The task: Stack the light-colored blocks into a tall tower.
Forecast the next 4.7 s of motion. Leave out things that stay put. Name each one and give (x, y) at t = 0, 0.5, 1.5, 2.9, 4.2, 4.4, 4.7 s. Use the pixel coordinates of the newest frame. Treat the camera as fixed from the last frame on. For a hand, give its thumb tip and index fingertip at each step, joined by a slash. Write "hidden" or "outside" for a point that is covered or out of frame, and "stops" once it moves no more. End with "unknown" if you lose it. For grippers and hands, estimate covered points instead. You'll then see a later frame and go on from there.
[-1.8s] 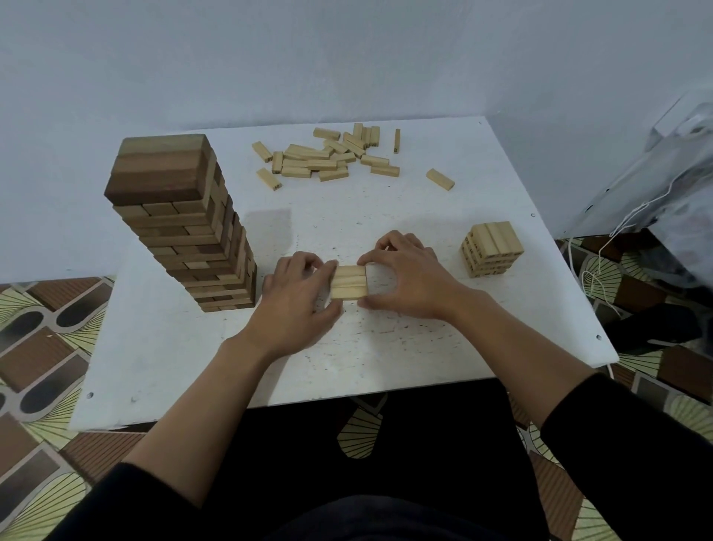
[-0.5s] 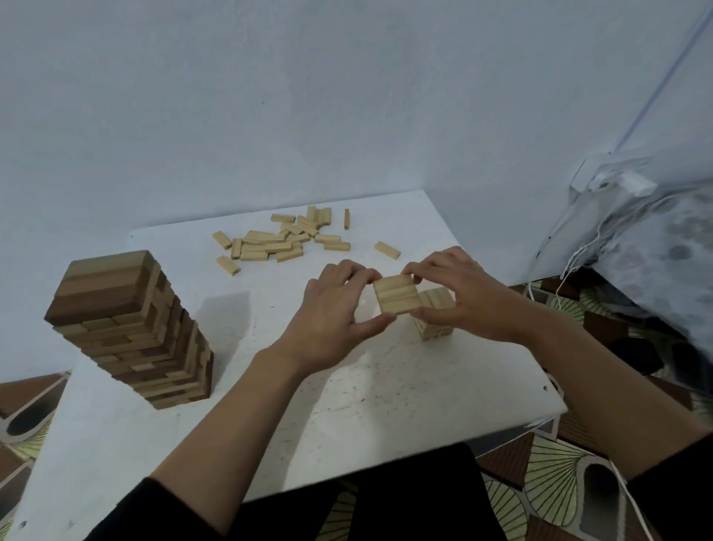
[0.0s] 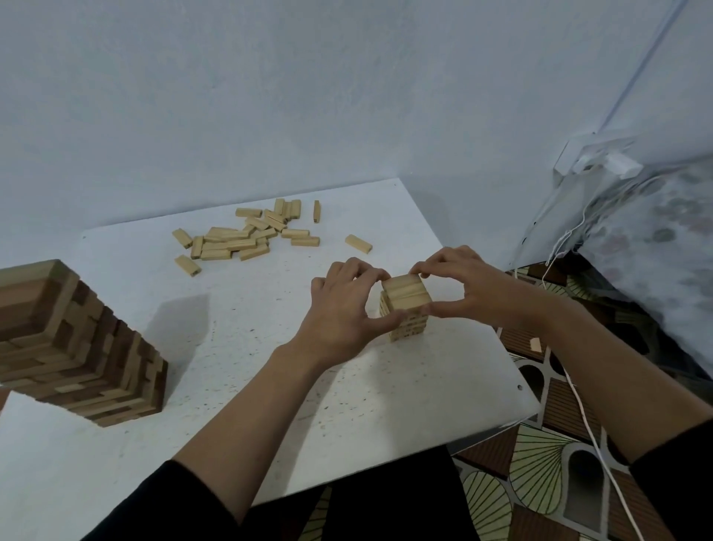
left hand: (407, 307)/(389, 276) (405, 316)/(390, 284) (380, 308)/(362, 283) (377, 318)/(361, 285) (406, 326)/(385, 287) (404, 326)/(383, 287) (401, 321)/(380, 286)
right hand: (421, 307)/(406, 270) (419, 314)/(404, 277) (439, 289)/(423, 272) (438, 282)/(426, 267) (429, 301)/(416, 282) (429, 300)/(416, 282) (436, 297)/(421, 279)

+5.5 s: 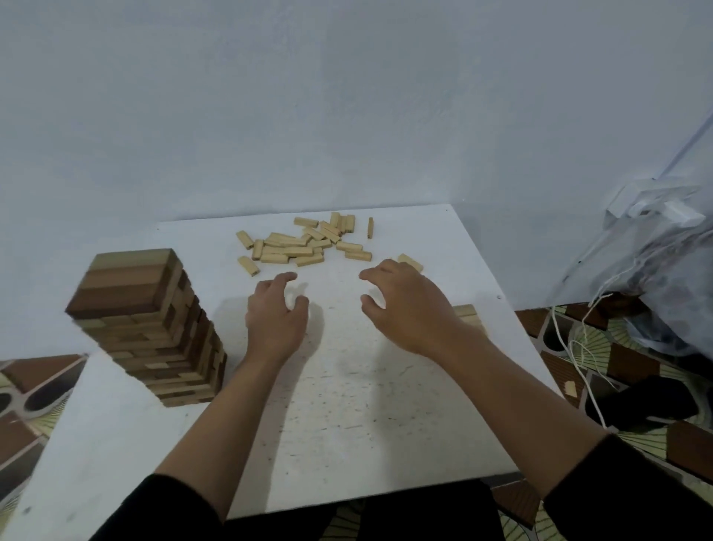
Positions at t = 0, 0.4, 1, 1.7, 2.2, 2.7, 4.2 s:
light wooden block: (274, 250) (274, 250) (280, 273) (291, 328) (294, 334) (294, 335) (301, 371)
light wooden block: (299, 251) (299, 251) (307, 263) (308, 333) (308, 327) (306, 329) (313, 370)
light wooden block: (310, 260) (310, 260) (301, 253) (303, 260) (298, 264) (317, 284) (322, 369)
left hand: (297, 295)/(296, 273) (285, 278)/(273, 252) (301, 294)/(290, 268) (294, 342)/(307, 326) (299, 356)/(316, 338) (295, 359)/(310, 337) (310, 389)/(308, 345)
right hand: (364, 291)/(361, 274) (327, 277)/(328, 259) (320, 277)/(303, 260) (330, 321)/(306, 328) (300, 281)/(294, 267) (321, 294)/(315, 296) (313, 387)/(316, 347)

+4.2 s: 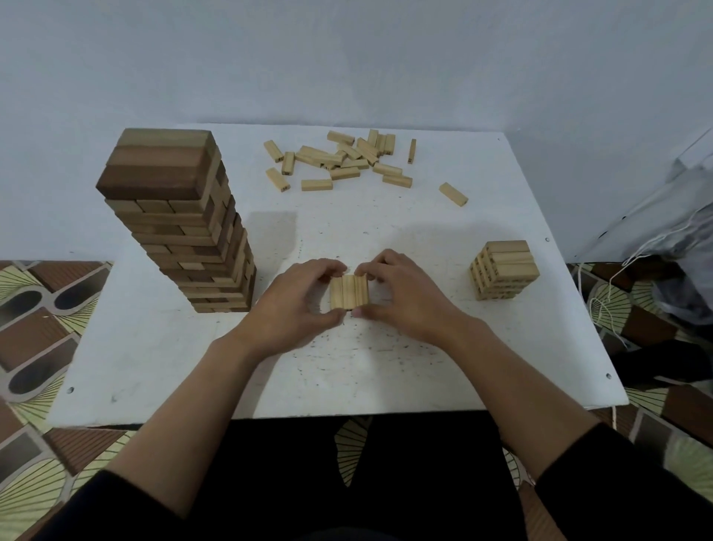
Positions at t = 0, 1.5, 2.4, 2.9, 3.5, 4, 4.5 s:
light wooden block: (336, 292) (417, 263) (507, 248) stops
light wooden block: (349, 292) (431, 263) (520, 248) stops
light wooden block: (361, 291) (448, 262) (535, 248) (529, 252) stops
left hand: (345, 310)/(345, 267) (424, 290)/(425, 232) (523, 273)/(515, 220) (519, 274)/(510, 221) (524, 275)/(513, 221) (521, 276)/(512, 222) (519, 281)/(509, 222)
right hand: (349, 308)/(353, 270) (432, 285)/(427, 241) (526, 268)/(513, 226) (521, 270)/(508, 230) (523, 272)/(511, 231) (522, 273)/(511, 231) (530, 275)/(523, 222)

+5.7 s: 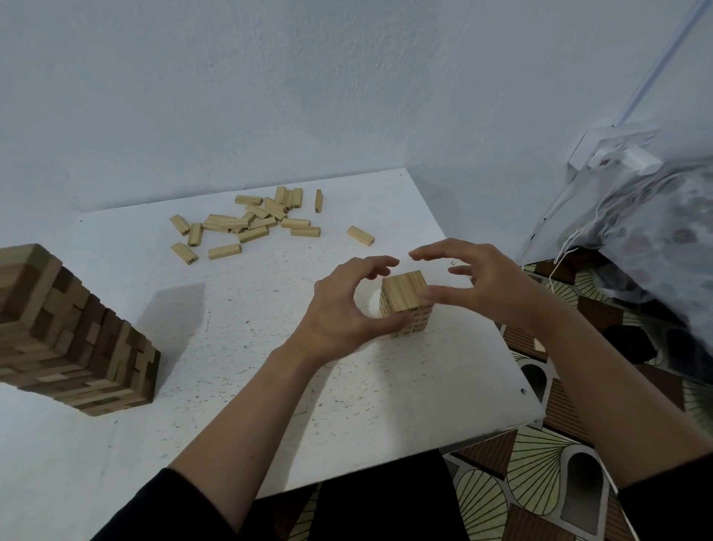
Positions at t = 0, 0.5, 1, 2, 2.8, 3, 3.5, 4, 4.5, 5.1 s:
light wooden block: (224, 251) (224, 251) (218, 249) (235, 293) (233, 308) (231, 307) (234, 307) (238, 310) (239, 314) (242, 334)
light wooden block: (305, 231) (305, 231) (294, 231) (249, 287) (248, 303) (246, 305) (247, 301) (251, 304) (250, 308) (255, 330)
light wooden block: (253, 234) (253, 234) (253, 234) (253, 234) (249, 235) (253, 237) (280, 267) (275, 294) (263, 304) (268, 326)
left hand: (412, 316)/(396, 262) (274, 277)/(275, 261) (233, 270)/(226, 243) (239, 325)/(257, 296) (244, 338)/(249, 307) (243, 336)/(251, 304) (240, 333)/(249, 305) (241, 332)/(253, 311) (248, 327)/(251, 317) (250, 346)/(250, 337)
right hand: (421, 292)/(410, 255) (360, 250)/(353, 243) (273, 255)/(282, 235) (270, 297)/(253, 289) (249, 252)/(241, 233) (250, 258)/(245, 237) (285, 281)/(277, 276) (293, 309)/(276, 302) (279, 316)/(266, 311) (272, 339)/(271, 339)

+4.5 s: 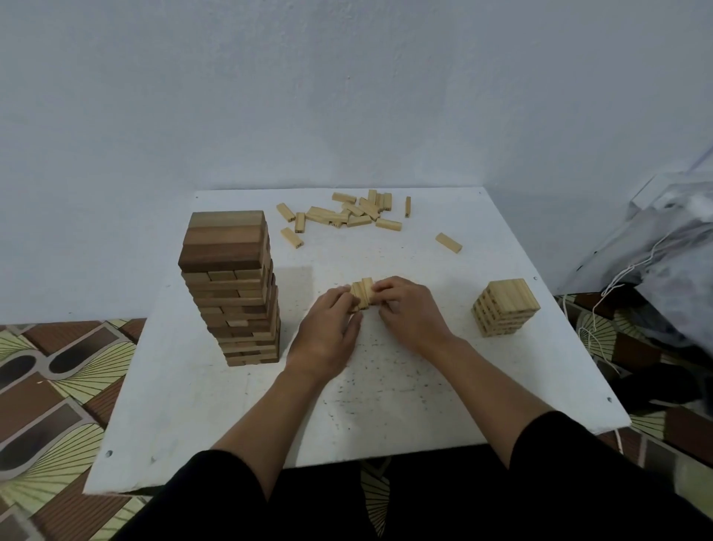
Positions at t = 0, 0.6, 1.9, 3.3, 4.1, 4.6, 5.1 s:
light wooden block: (350, 297) (354, 315) (365, 352) stops
light wooden block: (359, 293) (365, 312) (373, 357) (367, 359) stops
light wooden block: (368, 291) (374, 311) (380, 361) (368, 372) stops
left hand: (359, 310)/(357, 301) (363, 325)/(360, 318) (342, 363)/(367, 345) (364, 378)/(336, 331) (355, 372)/(338, 338) stops
right hand: (385, 304)/(372, 298) (378, 323)/(378, 322) (358, 382)/(376, 342) (383, 383)/(393, 330) (384, 373)/(383, 339) (384, 373)/(387, 345) (383, 373)/(385, 345)

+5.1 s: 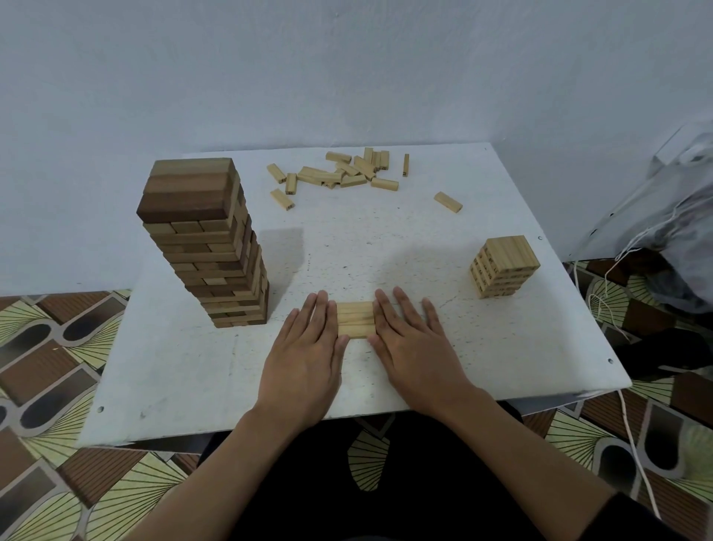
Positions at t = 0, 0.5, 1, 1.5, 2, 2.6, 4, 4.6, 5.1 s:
light wooden block: (355, 308) (355, 308) (355, 307) (354, 307) (356, 307) (356, 308) (523, 223) (514, 236) (513, 237)
light wooden block: (355, 319) (355, 319) (355, 319) (355, 320) (356, 318) (356, 321) (525, 235) (516, 247) (515, 248)
light wooden block: (355, 331) (356, 332) (355, 332) (355, 331) (355, 331) (355, 333) (528, 247) (520, 258) (519, 259)
left hand: (342, 334)/(328, 300) (341, 334)/(327, 302) (338, 336)/(325, 305) (351, 336)/(332, 286) (354, 335)/(339, 295) (354, 340)/(339, 308) (535, 253)/(504, 225) (526, 258)/(500, 229) (524, 260)/(498, 230)
right hand: (373, 334)/(377, 307) (373, 336)/(373, 298) (372, 334)/(376, 304) (370, 324)/(385, 278) (364, 342)/(364, 292) (362, 338)/(362, 301) (533, 255)/(522, 220) (528, 264)/(515, 228) (527, 267)/(514, 227)

